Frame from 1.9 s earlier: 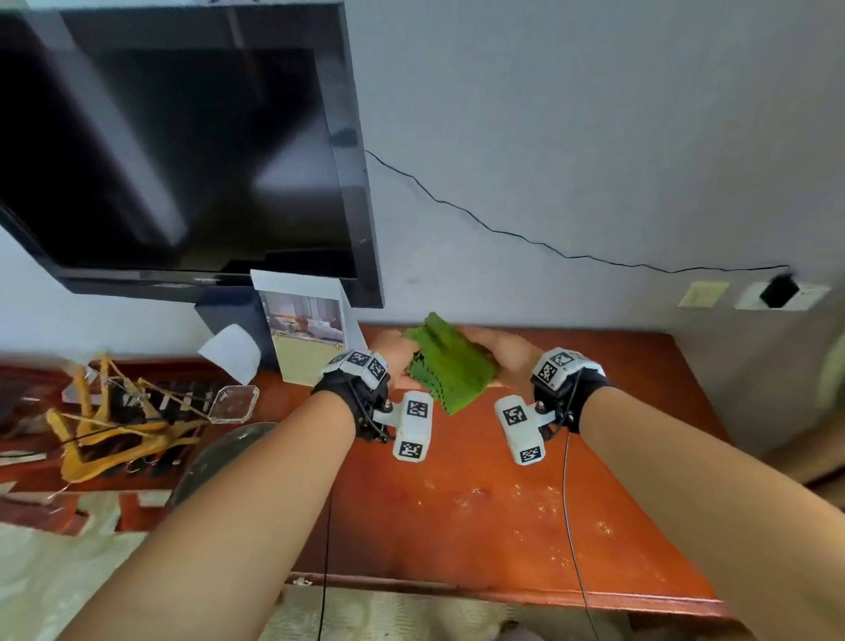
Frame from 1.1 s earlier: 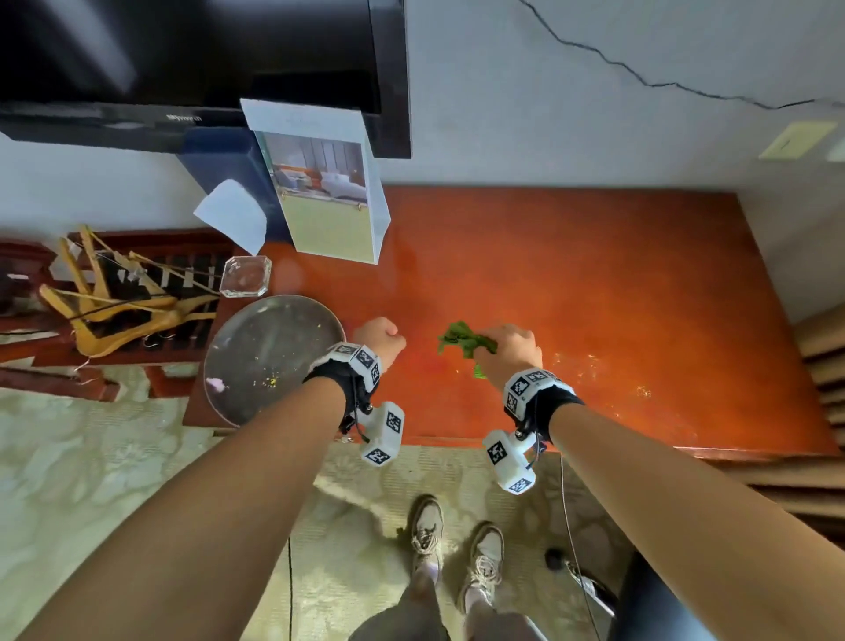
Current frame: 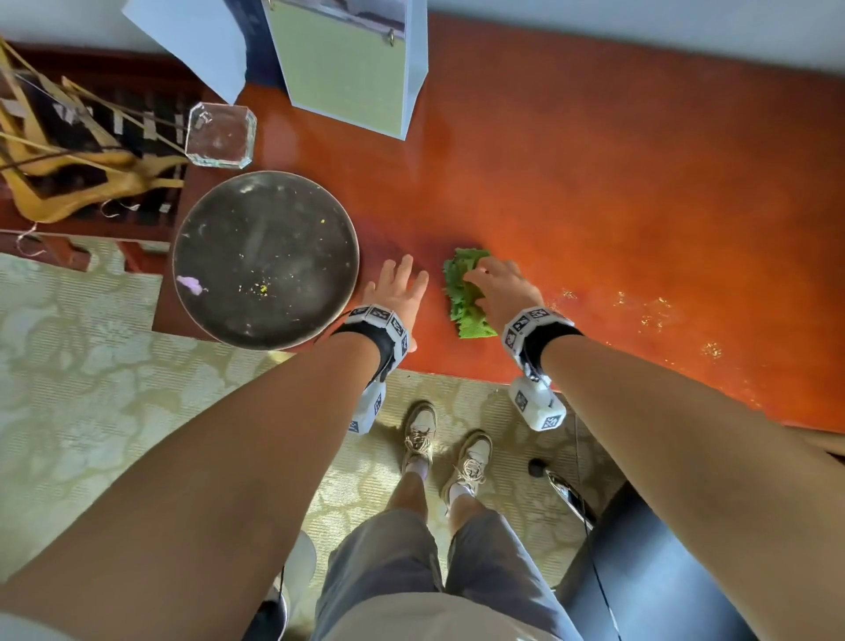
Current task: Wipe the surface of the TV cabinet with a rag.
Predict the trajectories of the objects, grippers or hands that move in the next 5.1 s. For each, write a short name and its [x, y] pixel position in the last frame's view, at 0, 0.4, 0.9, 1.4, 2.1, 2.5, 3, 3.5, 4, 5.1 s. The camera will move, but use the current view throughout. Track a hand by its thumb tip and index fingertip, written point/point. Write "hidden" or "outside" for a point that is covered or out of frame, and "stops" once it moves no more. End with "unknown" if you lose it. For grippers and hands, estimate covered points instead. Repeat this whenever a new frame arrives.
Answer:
green rag: [466, 293] [546, 296] [500, 285] [583, 303] [576, 291] [668, 305] [663, 318] [699, 328] [806, 366] [701, 342]
left hand: [410, 350]/[418, 278] [458, 345]/[462, 255] [457, 344]/[462, 255] [457, 345]/[463, 255] [478, 328]/[471, 250] [560, 320]/[558, 256] [596, 316]/[591, 249] [610, 302]/[605, 249] [684, 311]/[690, 254] [615, 282]/[620, 232]
right hand: [483, 302]/[469, 276] [568, 304]/[546, 279] [511, 286]/[499, 268] [591, 311]/[581, 288] [590, 294]/[577, 272] [681, 302]/[687, 284] [665, 315]/[662, 296] [708, 322]/[707, 310] [827, 385]/[826, 368] [710, 359]/[707, 332]

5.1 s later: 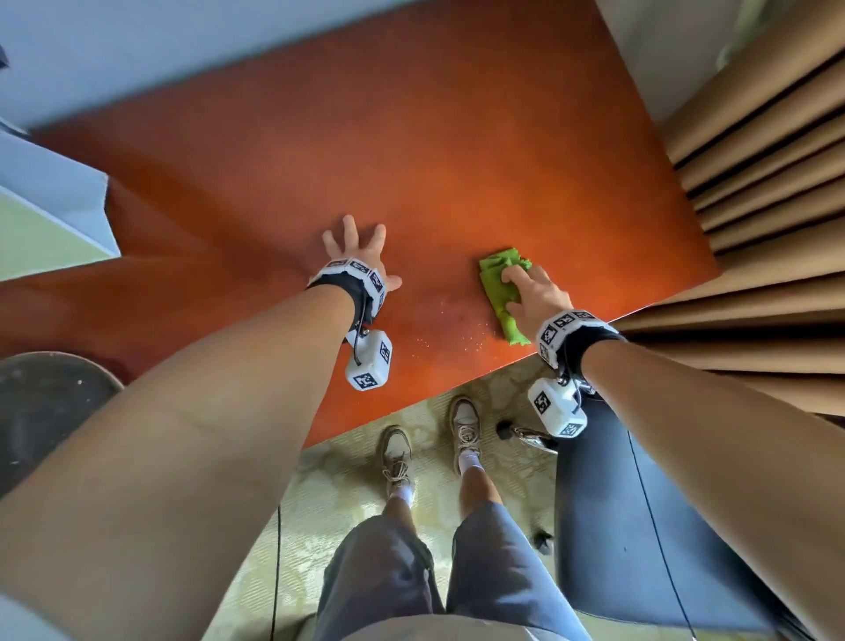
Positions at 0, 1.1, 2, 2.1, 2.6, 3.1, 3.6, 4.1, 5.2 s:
green rag: [503, 291] [492, 298] [404, 345] [407, 340] [285, 415] [400, 345] [355, 353] [309, 378] [323, 371]
left hand: [396, 280]/[379, 228] [376, 310]/[373, 268] [308, 398]/[305, 322] [297, 410]/[291, 329] [254, 434]/[259, 346] [271, 436]/[258, 343] [272, 434]/[258, 342] [252, 400]/[243, 356] [217, 442]/[185, 405]
right hand: [516, 303]/[503, 278] [529, 319]/[493, 297] [422, 349]/[409, 331] [421, 346]/[414, 327] [300, 422]/[289, 401] [416, 348]/[404, 331] [378, 364]/[356, 343] [340, 375]/[311, 358] [321, 352]/[313, 348]

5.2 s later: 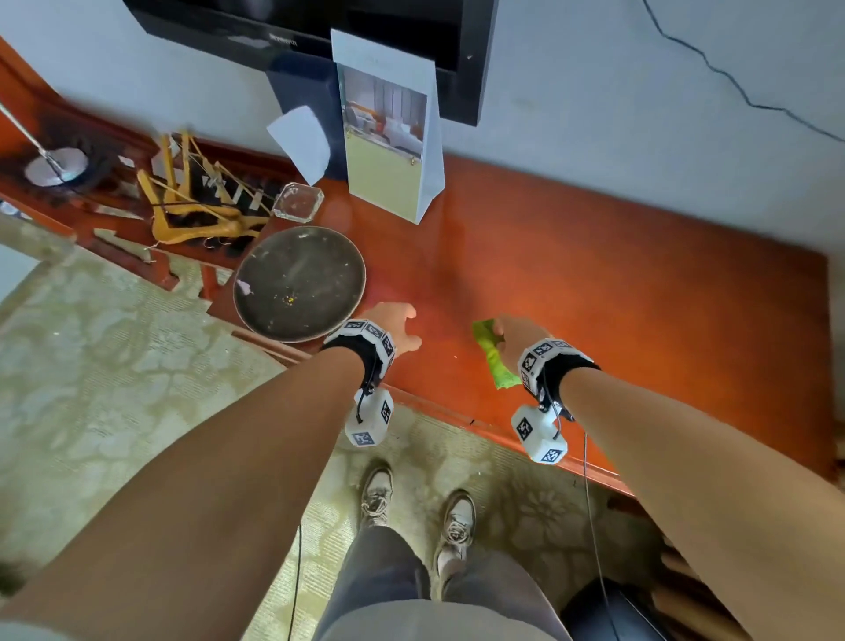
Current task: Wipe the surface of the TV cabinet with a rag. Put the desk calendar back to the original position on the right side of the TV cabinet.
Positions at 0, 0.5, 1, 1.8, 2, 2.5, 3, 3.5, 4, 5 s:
green rag: [492, 353] [498, 376] [502, 367] [486, 346] [488, 346] [470, 339] [424, 367] [394, 329] [323, 327] [323, 327]
round dark tray: [300, 283] [299, 282] [291, 289] [341, 462] [354, 492] [385, 472] [378, 468] [337, 398] [270, 311] [265, 288]
left hand: [417, 337]/[411, 310] [338, 342]/[322, 338] [317, 349]/[293, 359] [257, 438]/[263, 432] [296, 438]/[297, 437] [337, 422]/[337, 416] [322, 416]/[326, 420] [243, 371]/[250, 365] [181, 285]/[195, 286] [214, 263]/[220, 263]
right hand: [504, 341]/[498, 337] [493, 373]/[482, 361] [479, 371]/[477, 357] [474, 381]/[466, 356] [470, 374]/[466, 354] [461, 370]/[444, 357] [406, 389]/[397, 376] [355, 354]/[341, 349] [339, 280]/[344, 278] [329, 309]/[334, 320]

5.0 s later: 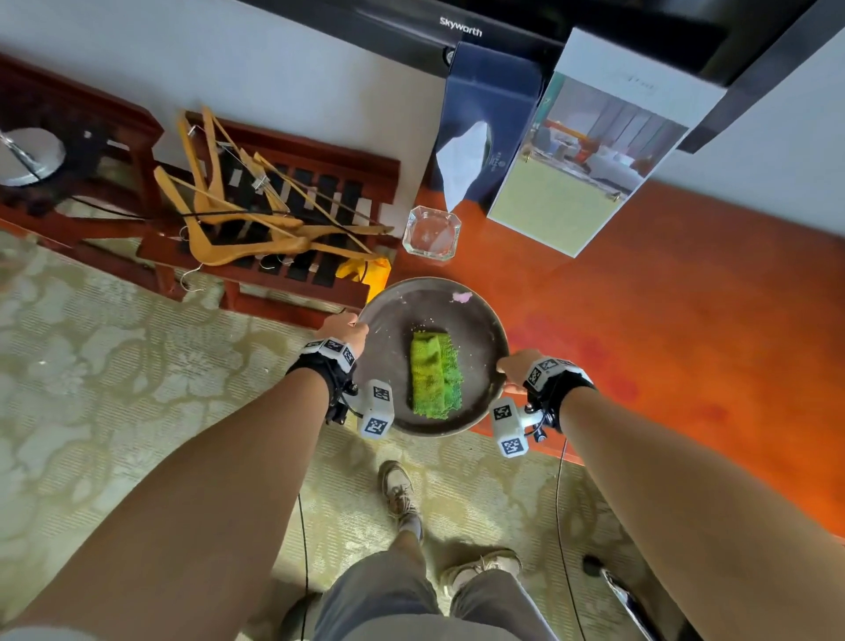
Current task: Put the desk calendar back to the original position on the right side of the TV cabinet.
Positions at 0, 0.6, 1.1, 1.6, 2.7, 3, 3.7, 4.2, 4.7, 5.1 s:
round dark tray: [426, 355] [478, 336] stops
desk calendar: [597, 145] [597, 145] [597, 145] [595, 166] [673, 160] [801, 166] outside outside outside outside
left hand: [359, 327]/[354, 321] [445, 293]/[441, 295] [627, 171]/[612, 159] [669, 49]/outside [753, 17]/[760, 24] outside outside outside outside outside
right hand: [501, 373]/[503, 384] [529, 314]/[530, 304] [716, 194]/[709, 178] [778, 94]/[776, 79] [844, 76]/outside outside outside outside outside outside

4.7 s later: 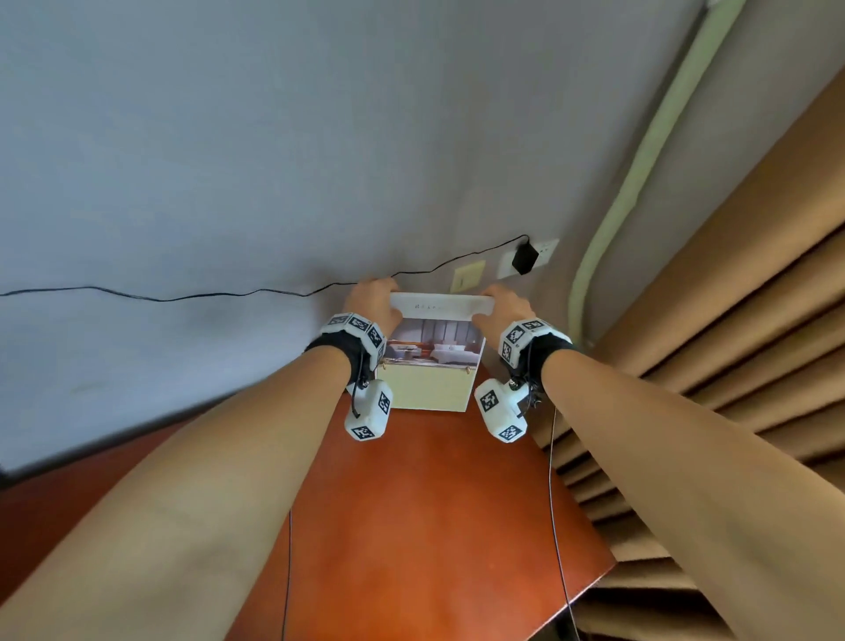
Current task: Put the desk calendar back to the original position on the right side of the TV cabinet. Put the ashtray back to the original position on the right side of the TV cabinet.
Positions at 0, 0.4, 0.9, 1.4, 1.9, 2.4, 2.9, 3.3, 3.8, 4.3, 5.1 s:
desk calendar: [433, 352] [445, 325] [441, 335] [440, 322] stops
left hand: [391, 313]/[397, 301] [413, 282]/[413, 267] [412, 305]/[407, 279] [349, 328]/[343, 274] outside outside outside outside outside outside outside
right hand: [480, 317]/[480, 299] [478, 283]/[489, 273] [486, 301]/[492, 281] [465, 320]/[467, 288] [164, 603]/[163, 517] outside outside outside outside outside outside

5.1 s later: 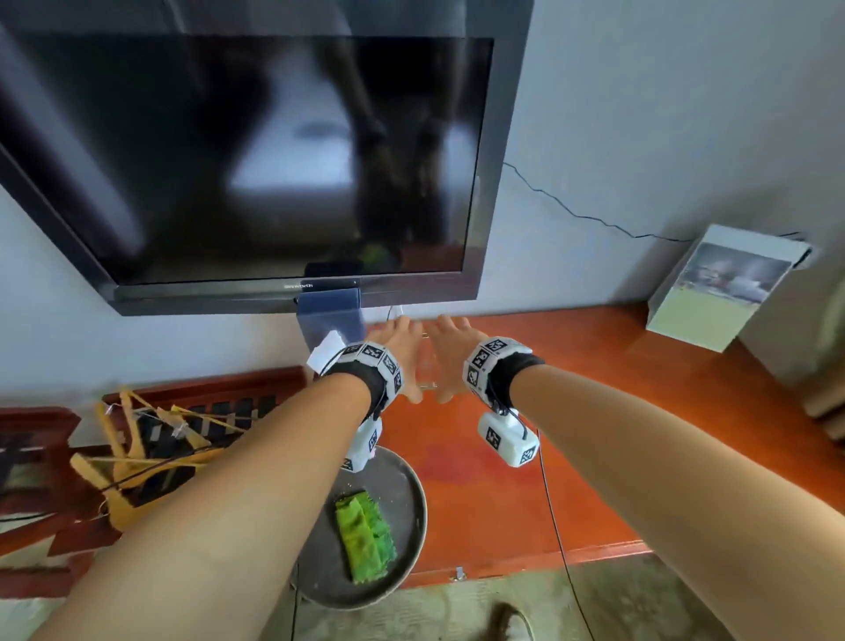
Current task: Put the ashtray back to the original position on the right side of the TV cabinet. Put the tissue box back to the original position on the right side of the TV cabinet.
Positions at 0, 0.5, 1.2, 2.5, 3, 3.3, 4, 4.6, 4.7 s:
glass ashtray: [426, 362] [587, 360] [704, 357] [663, 353] [660, 353] [669, 348] [669, 348] hidden hidden
left hand: [416, 405]/[412, 337] [589, 400]/[576, 327] [717, 384]/[698, 334] [669, 370]/[642, 338] [666, 371]/[640, 339] [665, 343]/[641, 319] [641, 290]/[609, 261] [533, 348]/[499, 316] [494, 357]/[460, 323]
right hand: [435, 402]/[425, 328] [609, 404]/[591, 325] [732, 390]/[706, 328] [679, 361]/[655, 335] [680, 370]/[652, 338] [679, 342]/[664, 328] [664, 287]/[643, 264] [572, 329]/[545, 302] [541, 335]/[517, 310]

